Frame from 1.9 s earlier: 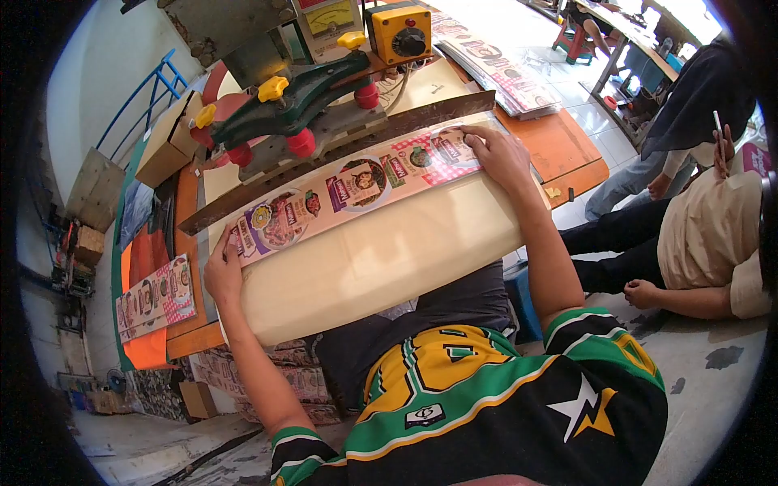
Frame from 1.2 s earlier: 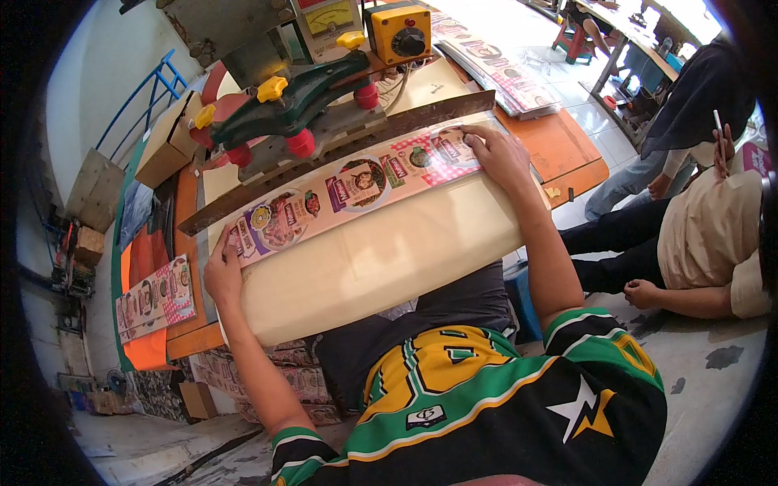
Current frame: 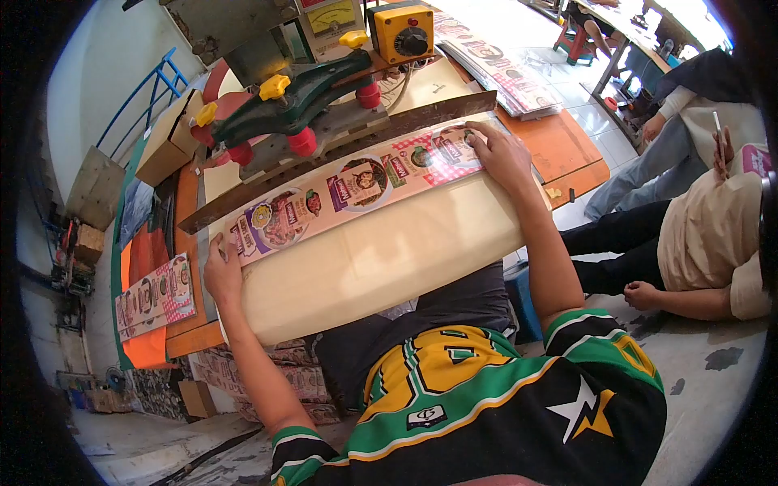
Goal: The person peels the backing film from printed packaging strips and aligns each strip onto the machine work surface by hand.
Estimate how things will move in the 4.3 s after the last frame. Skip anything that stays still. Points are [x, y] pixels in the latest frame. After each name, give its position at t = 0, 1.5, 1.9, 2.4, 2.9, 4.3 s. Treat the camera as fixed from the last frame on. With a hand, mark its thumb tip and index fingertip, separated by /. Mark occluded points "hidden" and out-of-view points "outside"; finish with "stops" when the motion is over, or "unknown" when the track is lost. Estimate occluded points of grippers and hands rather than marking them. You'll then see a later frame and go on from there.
right hand: [473, 138]/[471, 129] [474, 138]/[473, 130] [474, 138]/[472, 130] [471, 137]/[473, 128] [473, 137]/[476, 128] [473, 137]/[488, 146]

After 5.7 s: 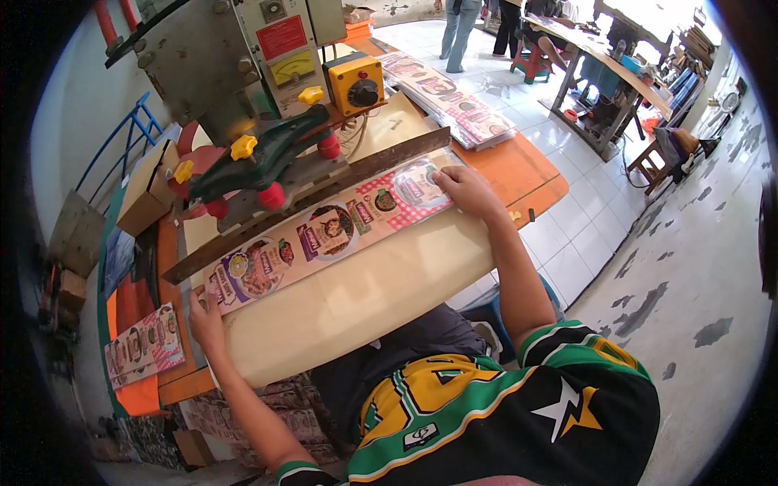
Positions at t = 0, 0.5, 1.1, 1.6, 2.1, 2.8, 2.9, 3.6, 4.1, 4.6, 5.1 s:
pink printed packaging strip: [322, 234] [321, 237] [323, 241] [325, 239] [326, 240] [326, 239] [325, 238] [325, 238] [327, 240] [324, 244] [313, 287]
left hand: [208, 289]/[201, 289] [207, 293]/[203, 290] [200, 296]/[196, 288] [204, 297]/[199, 291] [206, 297]/[202, 291] [204, 297]/[202, 290] [205, 296]/[203, 291] [206, 295]/[203, 291] [205, 291]/[206, 300] [201, 298]/[205, 305] [201, 386]/[203, 379]
right hand: [436, 175]/[445, 187] [440, 182]/[447, 191] [436, 250]/[441, 251] [399, 307]/[395, 292] unknown

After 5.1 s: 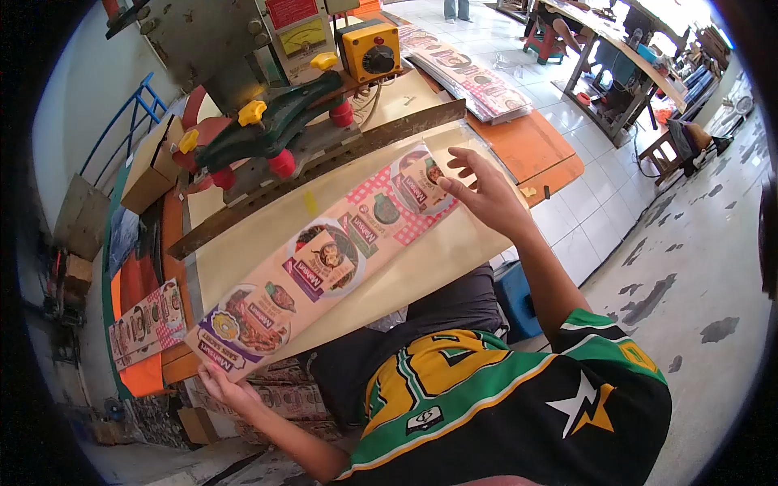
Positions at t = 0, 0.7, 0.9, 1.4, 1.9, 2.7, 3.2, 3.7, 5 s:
pink printed packaging strip: [322, 261] [347, 347] [343, 351] [355, 343] [350, 345] [338, 353] [466, 282] [494, 246] [362, 271]
thin clear plastic film strip: hidden hidden hidden hidden hidden [292, 366] [242, 409] [274, 397] [214, 307]
left hand: [206, 366]/[208, 358] [208, 388]/[202, 372] [333, 350]/[304, 321] [332, 323]/[339, 309] [313, 337]/[328, 321] [240, 359]/[259, 350] [168, 424]/[167, 422] [172, 434]/[172, 433] [177, 318]/[193, 309]
right hand: [444, 179]/[447, 166] [392, 293]/[393, 294] [362, 333]/[359, 327] [360, 337]/[358, 329] [351, 355]/[359, 347] [363, 359]/[350, 346] [580, 168]/[560, 151] [619, 99]/[602, 90] [589, 174]/[570, 160]

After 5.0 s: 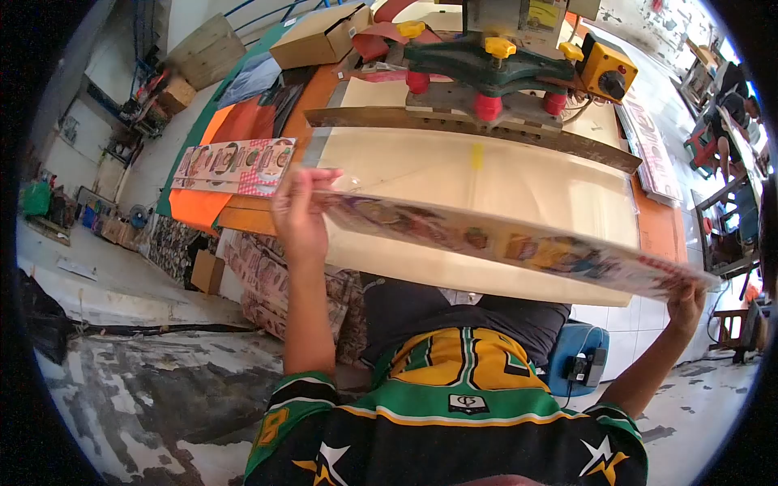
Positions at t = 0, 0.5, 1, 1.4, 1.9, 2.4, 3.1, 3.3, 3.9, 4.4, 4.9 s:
pink printed packaging strip: [511, 243] [527, 346] [441, 356] [430, 203] [341, 229] [215, 167] [231, 160] stops
left hand: [298, 171]/[322, 173] [213, 260]/[216, 257] [337, 304]/[339, 306] [350, 306]/[350, 310] [303, 257]/[308, 232] [187, 188]/[191, 185] [246, 163]/[239, 148] stops
right hand: [692, 293]/[686, 271] [675, 358]/[668, 339] [698, 320]/[698, 300] [634, 258]/[623, 233] [505, 278]/[480, 257] [560, 261]/[544, 258] [686, 198]/[686, 197] [682, 199]/[680, 204] [672, 193]/[680, 202] stops

